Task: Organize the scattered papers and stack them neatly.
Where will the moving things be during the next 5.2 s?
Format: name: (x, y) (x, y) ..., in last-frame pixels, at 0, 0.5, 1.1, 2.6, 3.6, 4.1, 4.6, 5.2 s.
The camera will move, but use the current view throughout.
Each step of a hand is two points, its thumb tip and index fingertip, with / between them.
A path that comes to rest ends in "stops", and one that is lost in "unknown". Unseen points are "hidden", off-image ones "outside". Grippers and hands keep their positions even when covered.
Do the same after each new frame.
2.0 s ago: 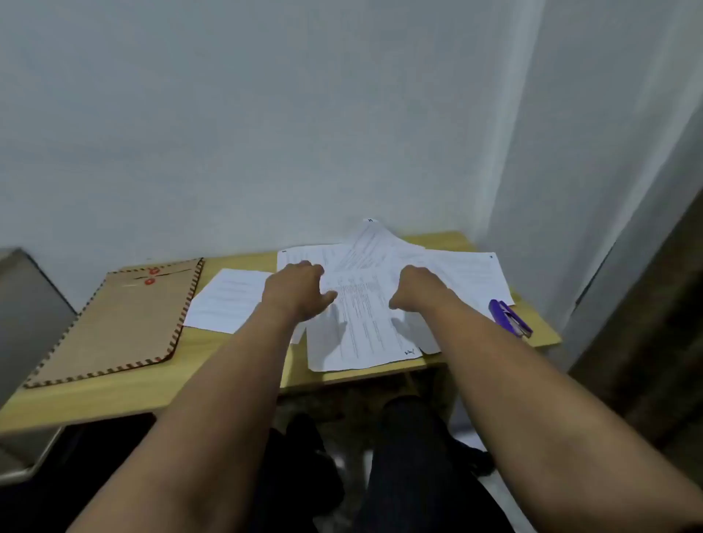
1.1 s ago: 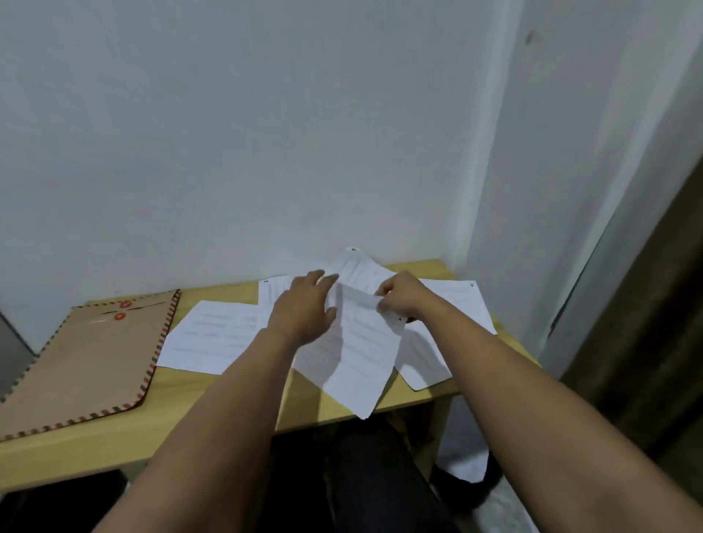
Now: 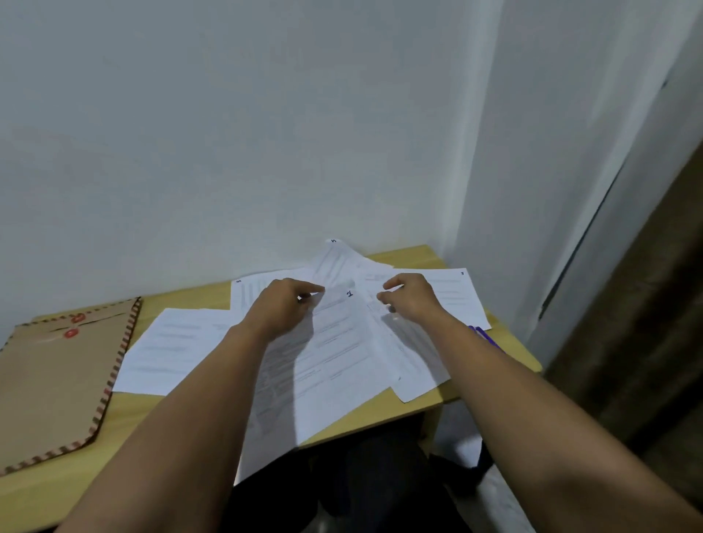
white printed sheet marked 1: (313, 371) (320, 365) (318, 367) (322, 367) (318, 327) (303, 309) (295, 307) (294, 303)
white printed sheet marked 2: (404, 341) (404, 341) (404, 341) (415, 341) (405, 262) hidden hidden hidden
purple stapler: (485, 337) (485, 354) (499, 354) hidden (501, 342) stops
left hand: (316, 295)/(322, 290) (307, 295)/(331, 285) (309, 292)/(332, 283) (313, 297)/(336, 286) (300, 261)/(327, 244) (284, 223)/(295, 207) (265, 224)/(275, 220) (275, 231)/(273, 247)
right hand: (377, 298)/(384, 291) (477, 348)/(478, 341) (488, 343)/(489, 333) (440, 351)/(464, 332) (410, 219)/(411, 209) (328, 197)/(319, 200) (306, 227)/(306, 210) (317, 232)/(310, 214)

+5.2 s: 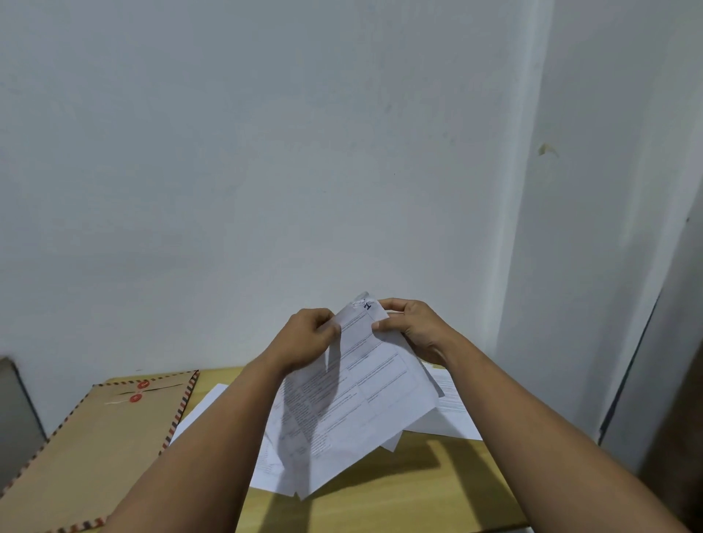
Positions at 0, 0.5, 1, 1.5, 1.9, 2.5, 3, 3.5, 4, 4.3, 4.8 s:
white printed sheet marked 1: (346, 393) (338, 397) (329, 400) (334, 401) (333, 402) (333, 416) (353, 428) (369, 427) (368, 402) (348, 384) (322, 379)
white printed sheet marked 3: (448, 413) (448, 413) (448, 413) (448, 413) (448, 413) (448, 413) (448, 413) (457, 386) (444, 349) (415, 329) hidden
left hand: (336, 326)/(333, 339) (335, 322)/(337, 302) (335, 323)/(330, 311) (330, 326)/(332, 323) (326, 323)/(333, 314) (333, 342)/(349, 331) (365, 355)/(372, 354) (377, 358)/(388, 352) (368, 338)/(384, 328) (333, 317)/(355, 301) (305, 306)/(323, 285)
right hand: (372, 330)/(366, 313) (371, 318)/(376, 303) (367, 322)/(370, 308) (371, 318)/(371, 307) (375, 322)/(372, 309) (378, 343)/(377, 333) (486, 373)/(488, 364) (506, 388)/(502, 375) (465, 322)/(461, 311) (421, 287)/(418, 278) (365, 288)/(359, 290)

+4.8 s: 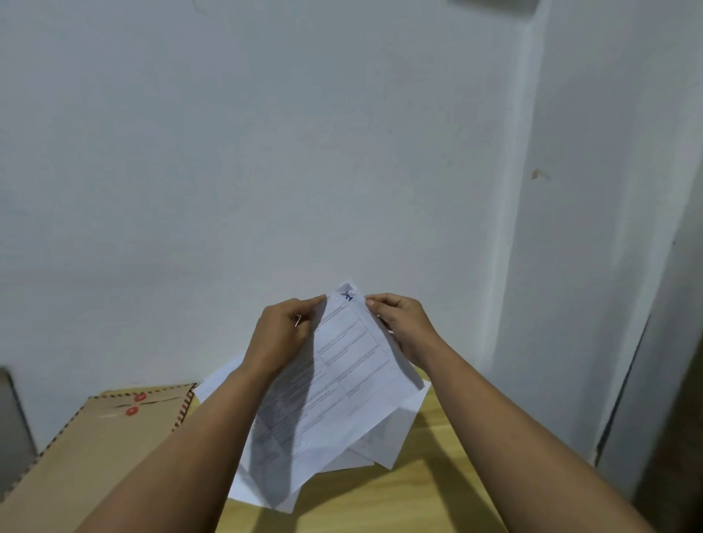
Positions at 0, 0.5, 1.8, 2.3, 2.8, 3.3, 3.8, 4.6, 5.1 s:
white printed sheet marked 1: (324, 393) (317, 400) (307, 463) (319, 440) (319, 436) (319, 415) (311, 418) (309, 431) (288, 448)
white printed sheet marked 4: (392, 431) (392, 431) (392, 431) (367, 373) (366, 377) (373, 355) hidden hidden hidden
left hand: (309, 320)/(327, 300) (300, 321)/(313, 304) (298, 398)/(316, 385) (310, 385)/(328, 374) (311, 380)/(330, 366) (310, 349)/(328, 333) (297, 343)/(312, 326) (302, 356)/(318, 345) (275, 379)/(289, 366)
right hand: (367, 304)/(361, 306) (351, 319)/(350, 304) (351, 396)/(348, 386) (377, 368)/(387, 362) (387, 360)/(381, 357) (372, 333)/(369, 334) (344, 340)/(343, 340) (339, 341)/(337, 340) (323, 383)/(319, 371)

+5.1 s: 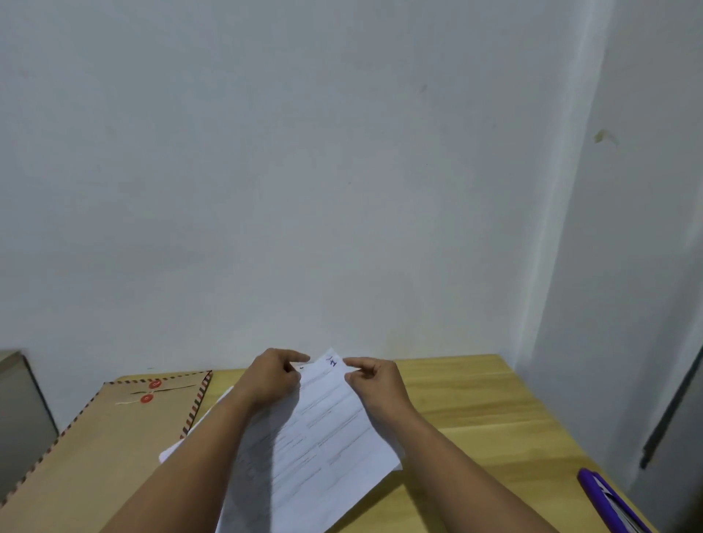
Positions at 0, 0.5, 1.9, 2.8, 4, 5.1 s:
white printed sheet marked 1: (308, 451) (308, 469) (311, 448) (306, 433) (296, 421) (218, 498)
white printed sheet marked 5: (326, 365) (326, 365) (398, 441) (381, 378) hidden hidden
left hand: (292, 373)/(308, 358) (292, 397)/(309, 384) (305, 375)/(319, 363) (294, 352)/(316, 331) (282, 336)/(295, 325) (201, 424)/(230, 394)
right hand: (346, 379)/(341, 365) (355, 393)/(345, 388) (389, 394)/(408, 378) (371, 331)/(365, 332) (340, 329)/(333, 325) (293, 403)/(299, 383)

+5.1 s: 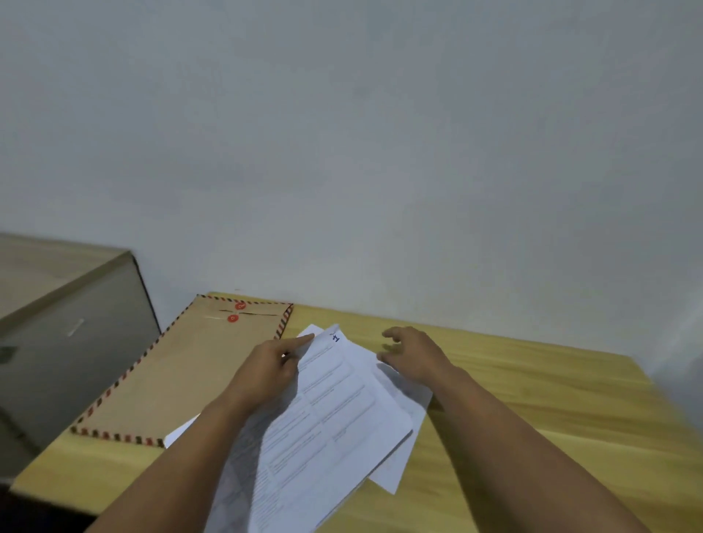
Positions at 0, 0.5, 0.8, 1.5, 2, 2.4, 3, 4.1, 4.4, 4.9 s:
white printed sheet marked 1: (299, 440) (302, 442) (345, 454) (392, 410) (392, 414) (409, 418) (428, 397) (424, 386) (430, 396) (423, 405)
white printed sheet marked 6: (379, 412) (391, 404) (463, 411) (484, 440) (483, 441) (507, 402) hidden hidden hidden hidden
left hand: (286, 361)/(318, 337) (292, 364)/(322, 340) (342, 367)/(368, 343) (389, 340)/(419, 328) (391, 343)/(415, 329) (408, 327)/(438, 307) (415, 302)/(448, 271) (417, 288)/(431, 291) (427, 296)/(443, 300) (437, 306)/(463, 299)
right hand: (377, 360)/(383, 338) (403, 388)/(431, 385) (498, 436)/(507, 454) (474, 363)/(480, 346) (480, 371)/(495, 365) (523, 332)/(512, 328) (520, 307)/(502, 307) (499, 299)/(494, 287) (501, 283)/(493, 284) (507, 309)/(508, 289)

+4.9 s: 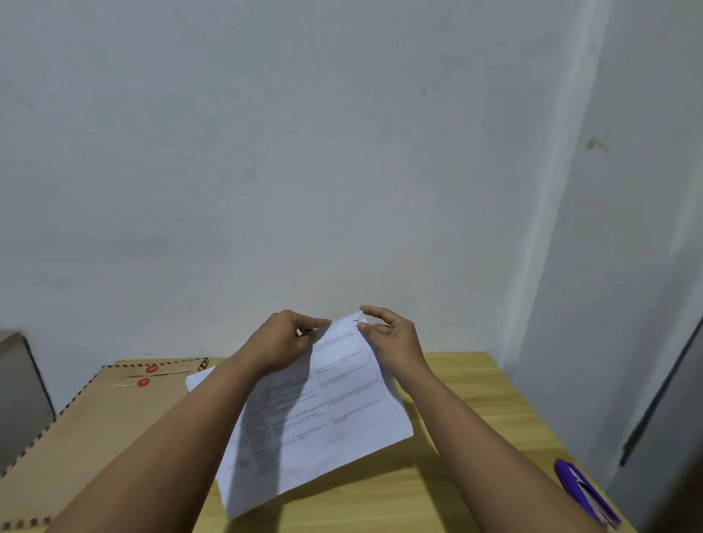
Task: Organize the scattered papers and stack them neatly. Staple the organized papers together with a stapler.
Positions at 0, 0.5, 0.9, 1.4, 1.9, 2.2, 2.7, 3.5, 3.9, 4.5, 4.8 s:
white printed sheet marked 1: (305, 409) (326, 475) (323, 481) (325, 479) stops
purple stapler: (587, 493) (587, 493) (587, 493) (503, 446) (435, 407) (433, 409) (427, 413) (410, 417) (396, 414) (388, 414) (388, 417)
left hand: (312, 331)/(331, 323) (337, 414)/(350, 415) (338, 423)/(358, 403) (345, 422)/(359, 406) (341, 424)/(358, 407) (341, 424)/(358, 407) (341, 423)/(358, 406) (347, 420)/(352, 414) stops
right hand: (362, 325)/(362, 311) (392, 414)/(384, 398) (407, 409)/(401, 399) (531, 479)/(550, 468) (442, 384)/(439, 387) (449, 399)/(448, 400) (414, 423)/(432, 396) (400, 435)/(403, 421) (385, 436)/(387, 418) (377, 429)/(381, 416) (378, 431)/(382, 419)

